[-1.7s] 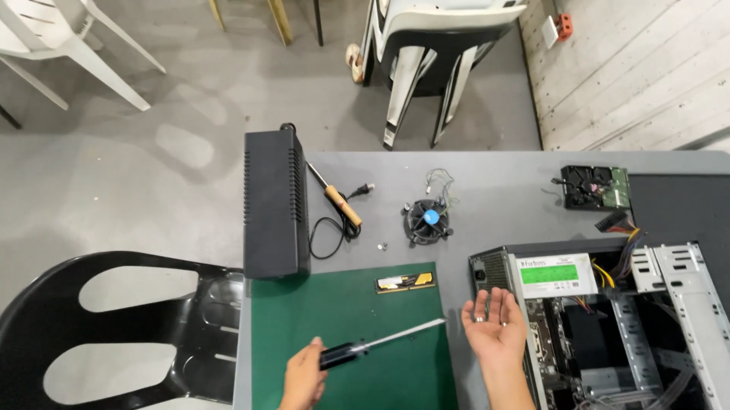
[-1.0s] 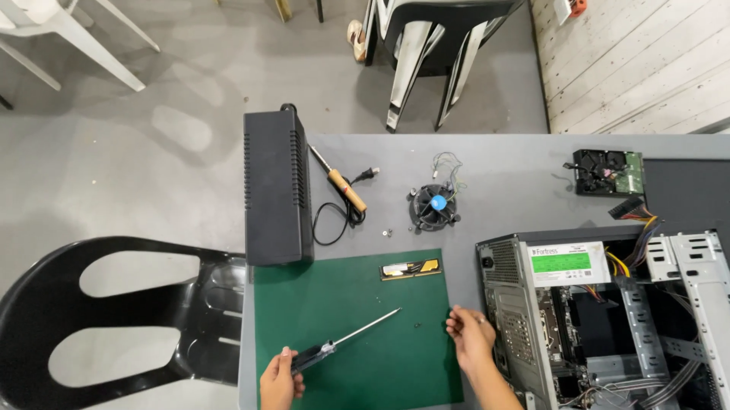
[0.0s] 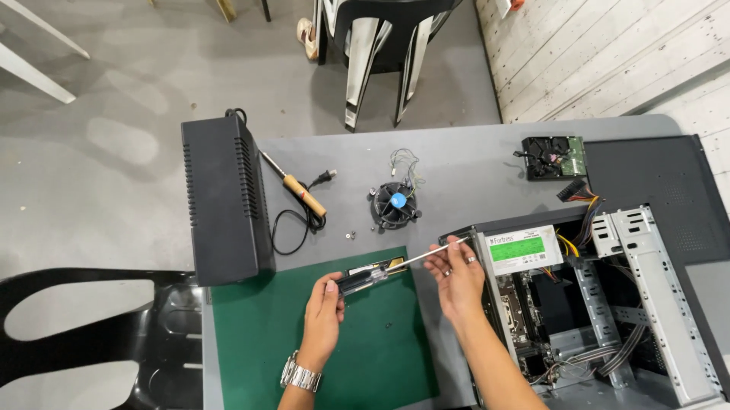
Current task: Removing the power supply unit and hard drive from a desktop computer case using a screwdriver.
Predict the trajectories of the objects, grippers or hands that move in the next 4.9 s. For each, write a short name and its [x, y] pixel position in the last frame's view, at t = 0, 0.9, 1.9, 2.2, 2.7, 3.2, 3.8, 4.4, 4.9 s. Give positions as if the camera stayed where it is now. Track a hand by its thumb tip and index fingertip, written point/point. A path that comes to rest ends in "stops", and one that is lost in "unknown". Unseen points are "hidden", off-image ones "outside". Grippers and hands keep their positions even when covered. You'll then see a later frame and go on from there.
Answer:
screwdriver with black and clear handle: [394, 269] [397, 260] [396, 251] [401, 248] [402, 248] [396, 247] [402, 243] [398, 243] [401, 253]
left hand: [330, 283]/[344, 277] [323, 261]/[344, 307] [335, 263]/[328, 242] [327, 254]/[340, 252] [335, 255]/[326, 234] [341, 248]/[336, 242] [334, 235]/[340, 245] [342, 258]/[333, 235] [340, 253]/[318, 224]
right hand: [452, 244]/[449, 240] [456, 238]/[455, 241] [455, 245]/[465, 233] [458, 245]/[467, 232] [460, 246]/[468, 235] [463, 244]/[468, 237] [464, 242]/[466, 232] [467, 243]/[468, 232] [470, 240]/[471, 232]

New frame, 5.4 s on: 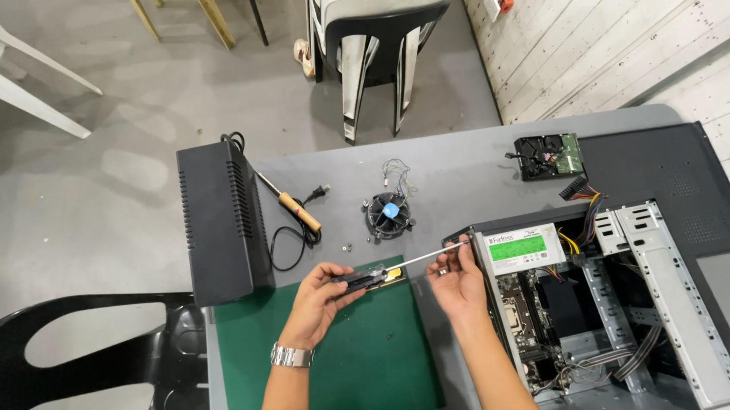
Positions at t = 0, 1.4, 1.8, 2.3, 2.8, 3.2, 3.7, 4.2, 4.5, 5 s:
screwdriver with black and clear handle: [396, 266] [399, 257] [367, 276] [372, 305] [377, 305] [379, 300] [376, 314] [325, 344] [312, 346] [330, 337]
left hand: [343, 284]/[339, 276] [333, 250]/[344, 278] [309, 264]/[315, 285] [313, 303]/[317, 332] [309, 317]/[331, 339] [308, 310]/[331, 335] [314, 320]/[320, 360] [275, 364]/[288, 398] [267, 371]/[280, 400] [304, 371]/[294, 362]
right hand: [460, 244]/[463, 237] [462, 268]/[509, 229] [467, 299]/[484, 263] [456, 313]/[456, 296] [454, 276]/[448, 271] [456, 270]/[449, 263] [449, 268]/[447, 272] [449, 266]/[447, 263] [450, 269]/[449, 267] [458, 304]/[462, 290]

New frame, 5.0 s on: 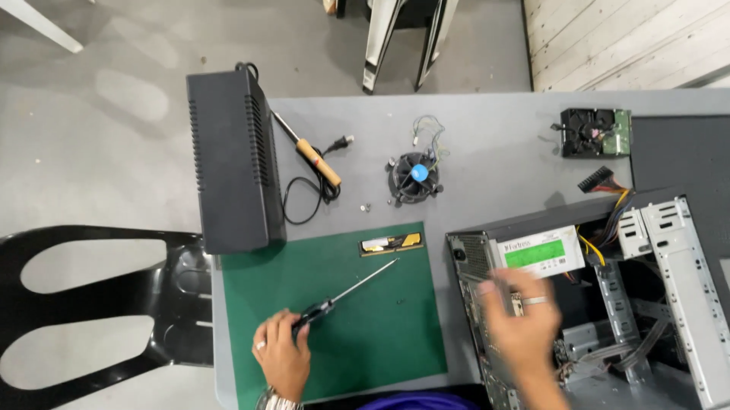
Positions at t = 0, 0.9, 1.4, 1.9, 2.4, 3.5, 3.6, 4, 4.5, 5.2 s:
screwdriver with black and clear handle: [339, 297] [344, 302] [344, 302] [344, 302] [344, 302] [387, 306] [385, 305] [394, 306] [396, 304] [395, 295]
left hand: [309, 327]/[299, 317] [478, 237]/[476, 244] [470, 234]/[482, 253] [481, 245]/[480, 245] [434, 230]/[438, 240] [354, 325]/[352, 306] [354, 326]/[351, 306] [372, 329]/[365, 307] [372, 324]/[367, 304] [329, 288]/[353, 329]
right hand: [484, 285]/[491, 272] [496, 264]/[524, 225] [494, 265]/[524, 224] [492, 266]/[524, 226] [492, 265]/[525, 226] [424, 279]/[416, 281] [425, 283]/[420, 282] [436, 281]/[431, 281] [440, 280]/[434, 279] [443, 279]/[434, 275]

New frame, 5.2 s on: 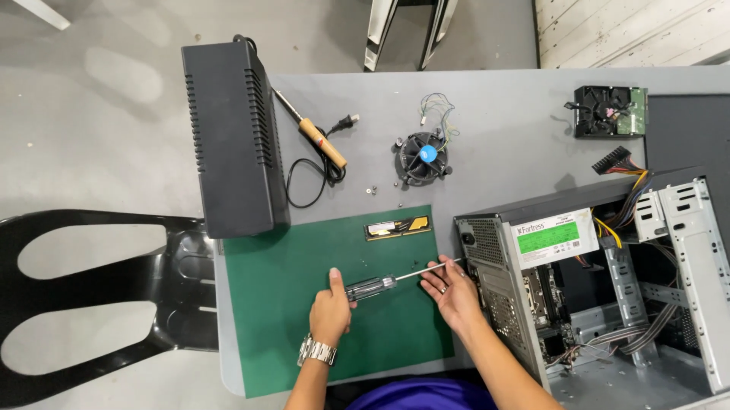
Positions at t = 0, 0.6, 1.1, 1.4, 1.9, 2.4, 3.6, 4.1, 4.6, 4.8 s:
left hand: [334, 271]/[358, 312] [344, 276]/[354, 292] [355, 291]/[361, 300] [338, 281]/[362, 329] [375, 296]/[379, 292] [363, 296]/[368, 297] [362, 285]/[365, 286] [363, 286]/[366, 289] [358, 278]/[366, 282] [363, 282]/[367, 282]

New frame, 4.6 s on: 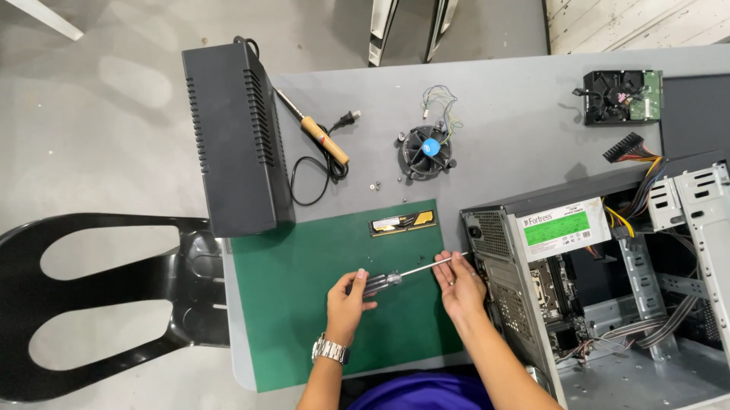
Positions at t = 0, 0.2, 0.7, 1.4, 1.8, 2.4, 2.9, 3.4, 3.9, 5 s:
screwdriver with black and clear handle: [407, 273] [407, 273] [409, 274] [404, 271] [407, 266] [410, 280] [408, 274] [406, 272] [394, 290] [362, 316]
left hand: [363, 273]/[371, 276] [368, 277]/[372, 276] [369, 275]/[373, 274] [367, 274]/[365, 271] [361, 268]/[364, 275] [375, 279]/[381, 280] [374, 285]/[375, 276] [372, 292]/[368, 272] [358, 306]/[358, 301] [335, 331]/[335, 315]
right hand: [454, 255]/[454, 254] [455, 251]/[454, 253] [456, 253]/[455, 253] [459, 251]/[455, 250] [458, 251]/[457, 252] [462, 252]/[457, 257] [459, 252]/[457, 252] [459, 250]/[459, 252] [463, 256]/[455, 248] [422, 242]/[421, 232]

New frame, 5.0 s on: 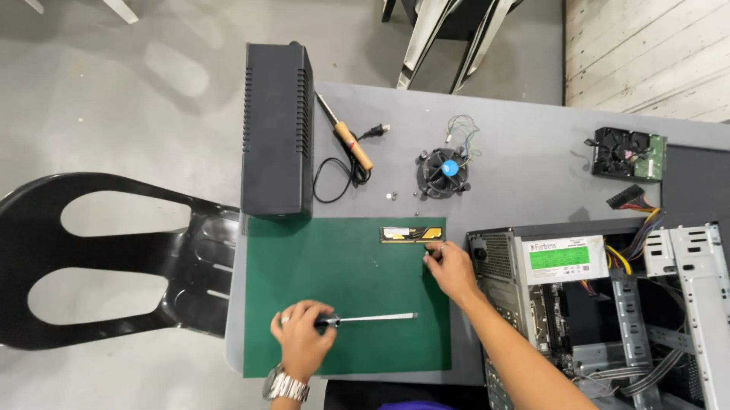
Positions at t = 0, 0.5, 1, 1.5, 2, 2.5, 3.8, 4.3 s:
open desktop computer case: [607, 319] [607, 319] [641, 330] [683, 343] [700, 345] stops
power supply unit with green label: [563, 260] [563, 260] [563, 260] [559, 255] [566, 258] [565, 261] [573, 273] [570, 273]
left hand: [331, 328]/[334, 313] [431, 258]/[427, 252] [425, 205]/[421, 206] [554, 286]/[521, 267] [553, 304]/[518, 262] [553, 292]/[548, 263] [535, 304]/[536, 265] [554, 315]/[535, 268]
right hand: [427, 257]/[427, 247] [553, 364]/[550, 354] unknown

